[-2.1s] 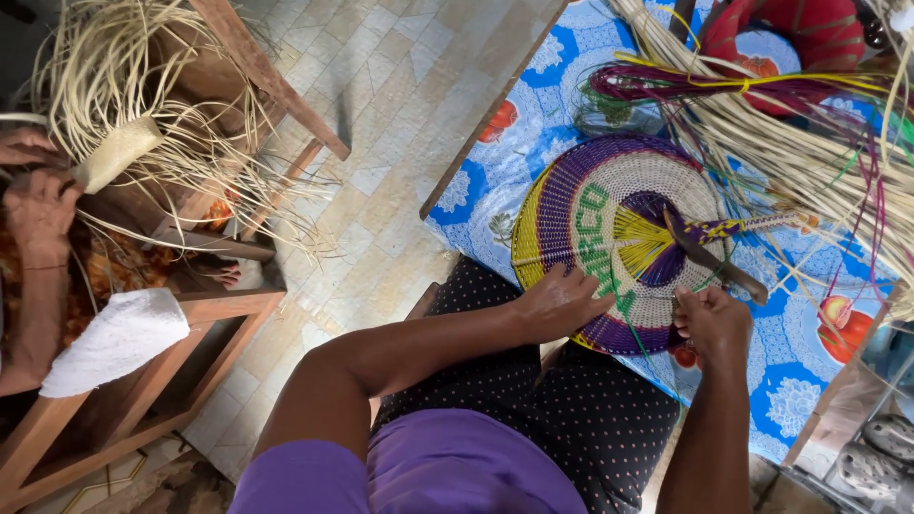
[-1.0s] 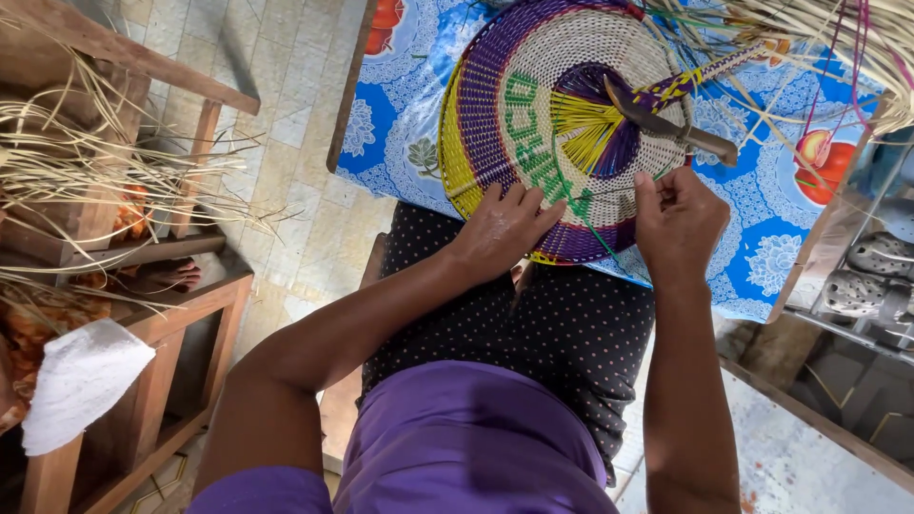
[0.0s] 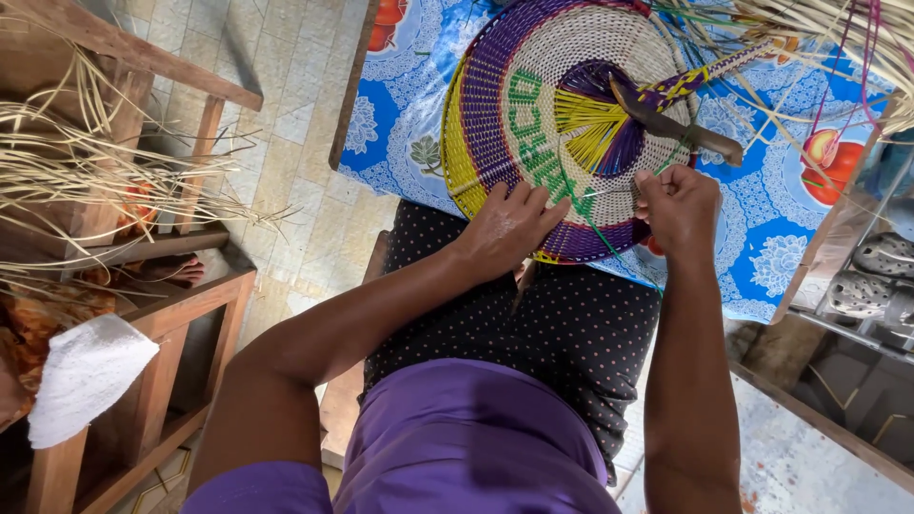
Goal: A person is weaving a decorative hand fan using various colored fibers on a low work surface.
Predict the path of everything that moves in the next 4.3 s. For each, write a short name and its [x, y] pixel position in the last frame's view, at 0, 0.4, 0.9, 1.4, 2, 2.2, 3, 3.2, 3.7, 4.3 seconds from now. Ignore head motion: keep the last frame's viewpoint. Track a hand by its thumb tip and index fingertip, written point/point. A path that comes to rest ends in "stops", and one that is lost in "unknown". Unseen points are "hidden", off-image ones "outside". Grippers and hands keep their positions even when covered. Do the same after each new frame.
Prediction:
green fiber strand: [596, 231] [596, 231] [577, 203] [551, 208] [578, 205] [589, 223] [597, 231] stops
metal weaving needle: [610, 191] [607, 188] [563, 204] [566, 205] [570, 205] [577, 205] [594, 195] [595, 196] [593, 197] [600, 197]
left hand: [545, 213]/[566, 197] [548, 220]/[556, 199] [542, 232]/[528, 204] [481, 240]/[471, 243] [539, 218]/[538, 218] [550, 218]/[555, 219] [540, 218]/[552, 207] stops
right hand: [646, 173]/[646, 190] [640, 175]/[649, 188] [587, 193]/[605, 205] [592, 193]/[607, 205] [598, 196]/[591, 183] [592, 197]/[612, 208] [614, 181]/[629, 197] [617, 182]/[629, 197] [618, 183]/[627, 199] [621, 182]/[641, 194]

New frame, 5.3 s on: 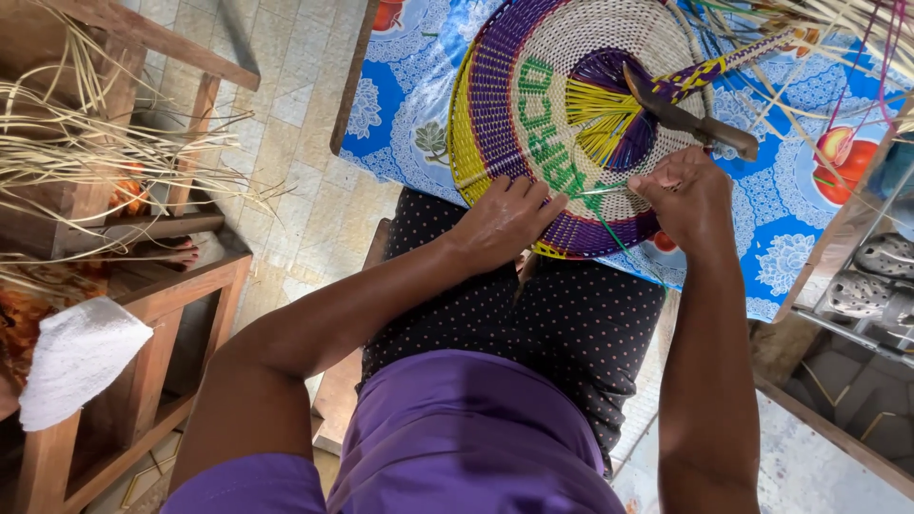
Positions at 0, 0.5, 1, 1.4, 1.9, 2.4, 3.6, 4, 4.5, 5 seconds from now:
green fiber strand: [610, 228] [610, 228] [610, 228] [610, 228] [610, 228] [610, 228] [570, 177] [528, 205] [593, 193] [611, 188]
metal weaving needle: [606, 190] [603, 190] [601, 191] [597, 193] [602, 190] [606, 189] hidden [462, 219] hidden hidden
left hand: [547, 212]/[562, 194] [545, 213]/[552, 200] [544, 212]/[550, 199] [543, 212]/[555, 199] [542, 212]/[557, 196] [542, 213]/[557, 195] [533, 215]/[526, 205] [445, 229]/[438, 230] [578, 168]/[581, 142] [587, 187]/[575, 185]
right hand: [632, 178]/[649, 188] [631, 180]/[649, 186] [628, 186]/[644, 198] [626, 192]/[639, 202] [626, 187]/[644, 191] [633, 183]/[647, 190] [572, 192]/[630, 172] [576, 194]/[635, 175] [612, 201]/[622, 168] [607, 210]/[616, 184]

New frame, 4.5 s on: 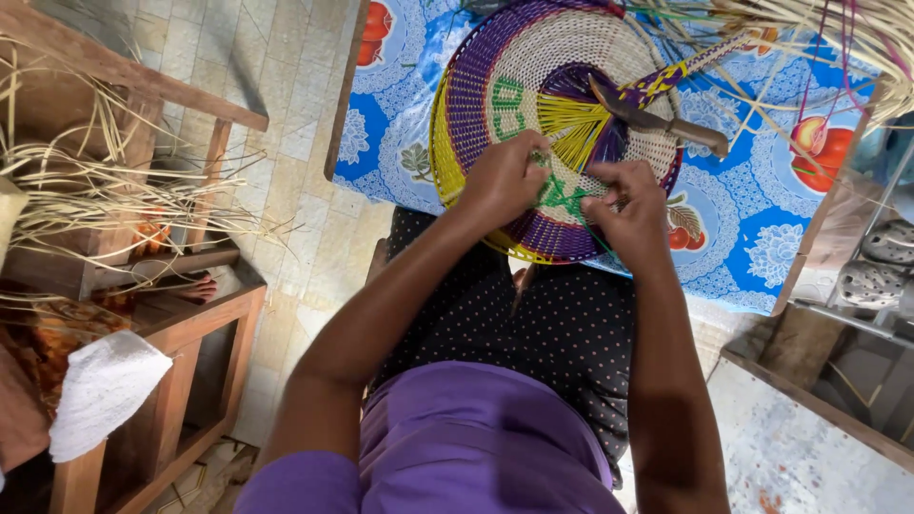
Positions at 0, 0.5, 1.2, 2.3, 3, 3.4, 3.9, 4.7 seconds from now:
green fiber strand: [568, 197] [586, 191] [545, 152] [522, 179] [525, 165] [525, 330] [543, 330] [550, 308]
left hand: [546, 174]/[547, 150] [560, 192]/[548, 191] [519, 80]/[506, 102] [584, 150]/[573, 101] [500, 115]/[492, 115] [577, 187]/[581, 137] [571, 180]/[555, 180] [566, 188]/[548, 174]
right hand: [585, 203]/[590, 171] [582, 212]/[587, 186] [579, 209]/[588, 186] [580, 212]/[587, 191] [575, 214]/[587, 180] [577, 209]/[587, 179] [577, 207]/[587, 180] [575, 210]/[587, 189]

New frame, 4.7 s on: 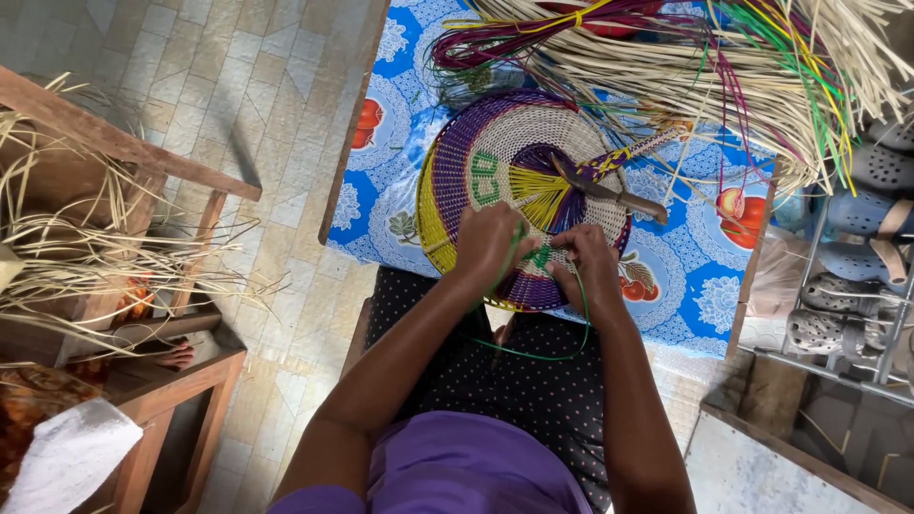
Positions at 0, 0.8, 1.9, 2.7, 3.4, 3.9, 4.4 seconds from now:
green fiber strand: [528, 356] [538, 355] [538, 353] [531, 351] [482, 331] stops
left hand: [537, 246]/[521, 234] [538, 252]/[524, 249] [534, 243]/[529, 244] [538, 249]/[530, 244] [471, 183]/[468, 189] [449, 156]/[439, 166] [442, 152]/[435, 161]
right hand: [545, 265]/[554, 246] [558, 270]/[562, 256] [559, 271]/[563, 261] stops

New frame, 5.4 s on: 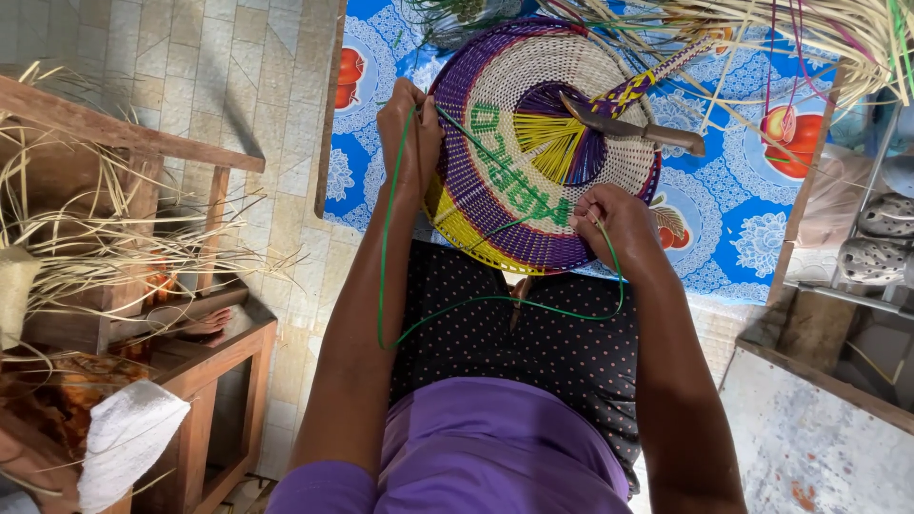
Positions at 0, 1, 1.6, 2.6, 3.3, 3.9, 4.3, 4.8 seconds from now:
green fiber strand: [486, 298] [539, 314] [494, 354] [531, 291] [589, 314] [569, 365] [576, 366] [564, 352]
metal weaving needle: [483, 238] hidden [489, 248] [294, 266] [506, 230] hidden hidden hidden
left hand: [428, 95]/[422, 108] [509, 228]/[499, 224] [482, 255]/[484, 261] [289, 285]/[287, 297] [498, 232]/[484, 236] [506, 232]/[503, 229] [503, 228]/[502, 220] [518, 223]/[504, 236]
right hand: [575, 219]/[581, 219] [565, 185]/[582, 206] [602, 160]/[577, 197] [617, 152]/[587, 191] [563, 201]/[573, 191] [568, 199]/[575, 190] stops

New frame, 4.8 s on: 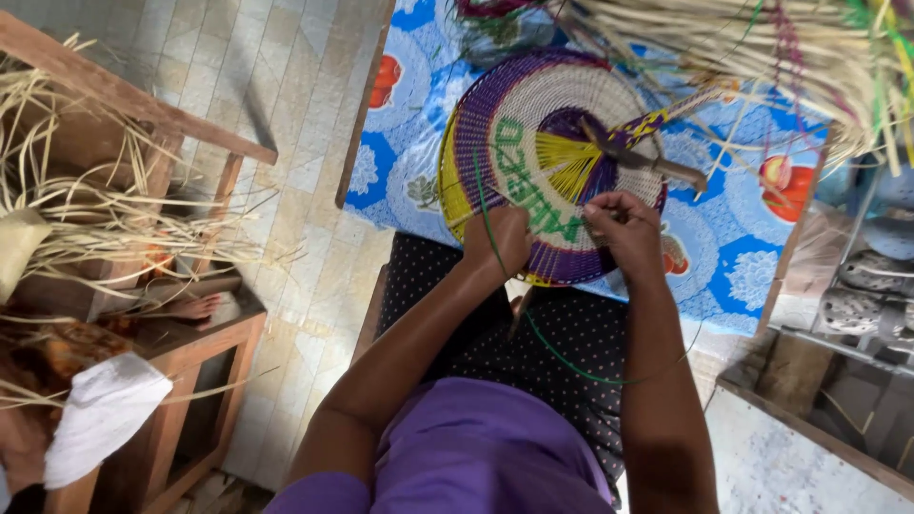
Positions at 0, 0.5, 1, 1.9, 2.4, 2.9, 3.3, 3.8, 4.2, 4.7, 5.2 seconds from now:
green fiber strand: [564, 360] [489, 245] [553, 227] [473, 246] [560, 226] [542, 231] [466, 246] [420, 231] [424, 230] [567, 227] [550, 229]
left hand: [530, 233]/[516, 244] [403, 279]/[388, 275] [521, 257]/[505, 255] [356, 277]/[345, 280] [529, 233]/[519, 243] [488, 246]/[489, 255] [366, 285]/[355, 284] [514, 232]/[507, 241] [516, 235]/[510, 241] [536, 241]/[522, 247] [507, 246]/[497, 249]
right hand: [583, 209]/[591, 204] [591, 205]/[599, 200] [685, 176]/[606, 193] [612, 226]/[603, 200] [595, 229]/[597, 199] [596, 227]/[601, 199] [601, 221]/[597, 199] [551, 213]/[550, 216] [557, 225]/[564, 224] [597, 232]/[600, 207] [576, 236]/[593, 212]

